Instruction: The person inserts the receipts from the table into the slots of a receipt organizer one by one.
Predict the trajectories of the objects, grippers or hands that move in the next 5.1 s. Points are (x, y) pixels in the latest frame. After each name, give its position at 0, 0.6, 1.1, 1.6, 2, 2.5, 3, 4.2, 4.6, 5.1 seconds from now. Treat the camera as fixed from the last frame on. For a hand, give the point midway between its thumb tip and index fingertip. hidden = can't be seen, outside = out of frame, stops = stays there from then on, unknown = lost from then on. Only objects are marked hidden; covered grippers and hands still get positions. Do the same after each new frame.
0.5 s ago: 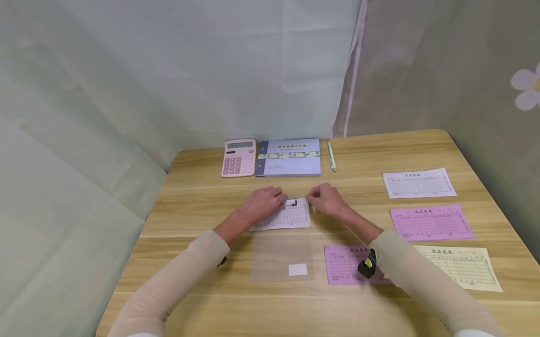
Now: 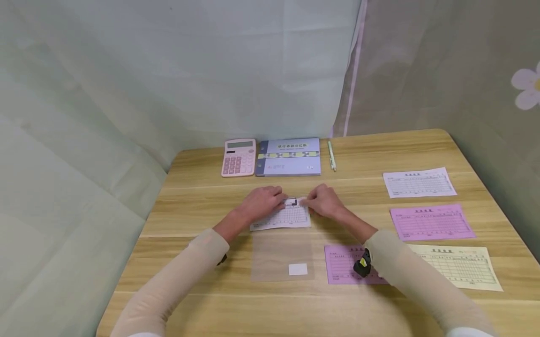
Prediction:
pink paper receipt: (354, 263) (354, 263) (354, 263) (354, 263) (354, 263) (354, 263) (354, 263) (361, 261) (349, 250) (321, 243)
right hand: (295, 207) (296, 207) (296, 207) (296, 206) (310, 192) (347, 202) (371, 244) (374, 246) (363, 233) (330, 219)

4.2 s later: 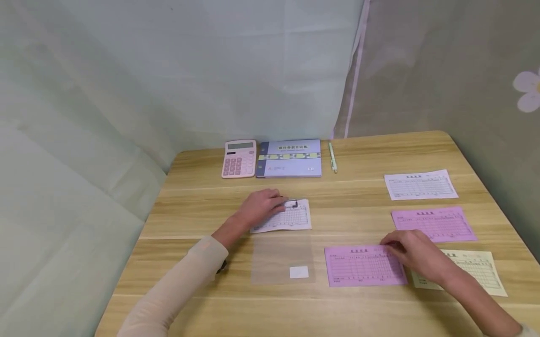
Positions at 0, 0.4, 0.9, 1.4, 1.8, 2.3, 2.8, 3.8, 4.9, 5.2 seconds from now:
pink paper receipt: (364, 265) (353, 254) (325, 247) (287, 231) (285, 228) (285, 227) (284, 230) (285, 229) (280, 220) (280, 219)
right hand: (376, 249) (365, 236) (332, 221) (296, 211) (291, 208) (290, 209) (290, 209) (290, 210) (290, 206) (291, 206)

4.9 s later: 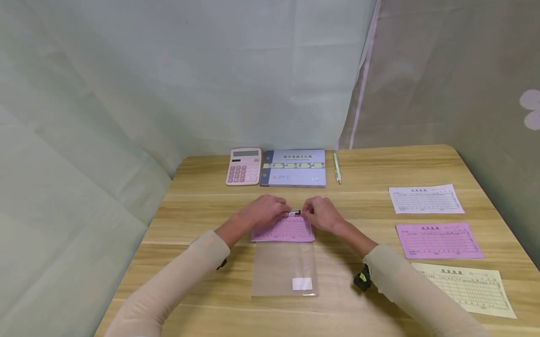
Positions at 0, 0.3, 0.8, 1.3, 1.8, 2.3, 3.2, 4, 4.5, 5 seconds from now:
white paper receipt: (426, 199) (426, 199) (426, 199) (426, 199) (426, 199) (426, 199) (426, 199) (427, 201) (428, 201) (409, 195)
right hand: (294, 215) (294, 214) (294, 214) (298, 212) (303, 213) (353, 196) (448, 186) (448, 190) (450, 184) (425, 173)

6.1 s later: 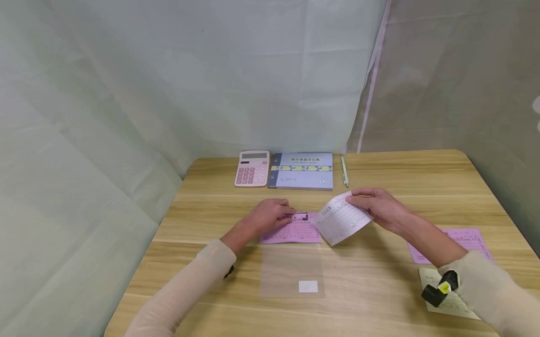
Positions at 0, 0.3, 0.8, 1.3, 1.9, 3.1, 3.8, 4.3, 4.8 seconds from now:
white paper receipt: (342, 218) (317, 217) (295, 240) (294, 243) (289, 235) (287, 225) (285, 226) (292, 217) (292, 217)
right hand: (338, 200) (317, 200) (308, 220) (302, 222) (301, 220) (301, 215) (302, 214) (331, 207) (402, 215)

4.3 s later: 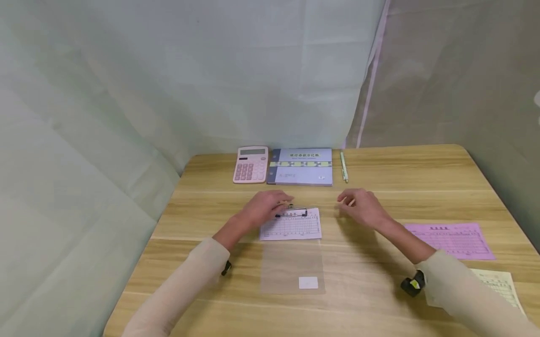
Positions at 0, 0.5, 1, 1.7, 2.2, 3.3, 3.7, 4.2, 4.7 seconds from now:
pink paper receipt: (450, 241) (450, 241) (450, 241) (450, 239) (405, 223) (299, 234) stops
right hand: (331, 204) (402, 212) (465, 225) (468, 227) (419, 209) (308, 217) (304, 216) stops

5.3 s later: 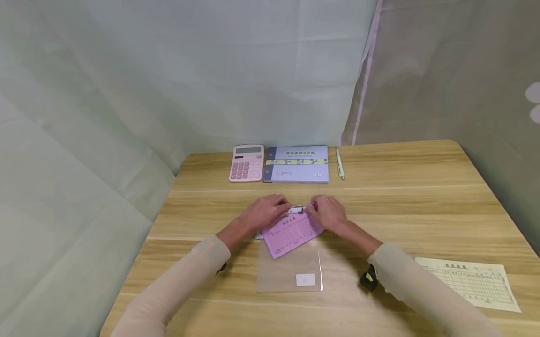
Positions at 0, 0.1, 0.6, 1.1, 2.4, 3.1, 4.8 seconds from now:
pink paper receipt: (293, 232) (293, 233) (289, 230) (289, 226) (287, 222) stops
right hand: (299, 210) (299, 210) (299, 214) (300, 212) (299, 216) (317, 213) unknown

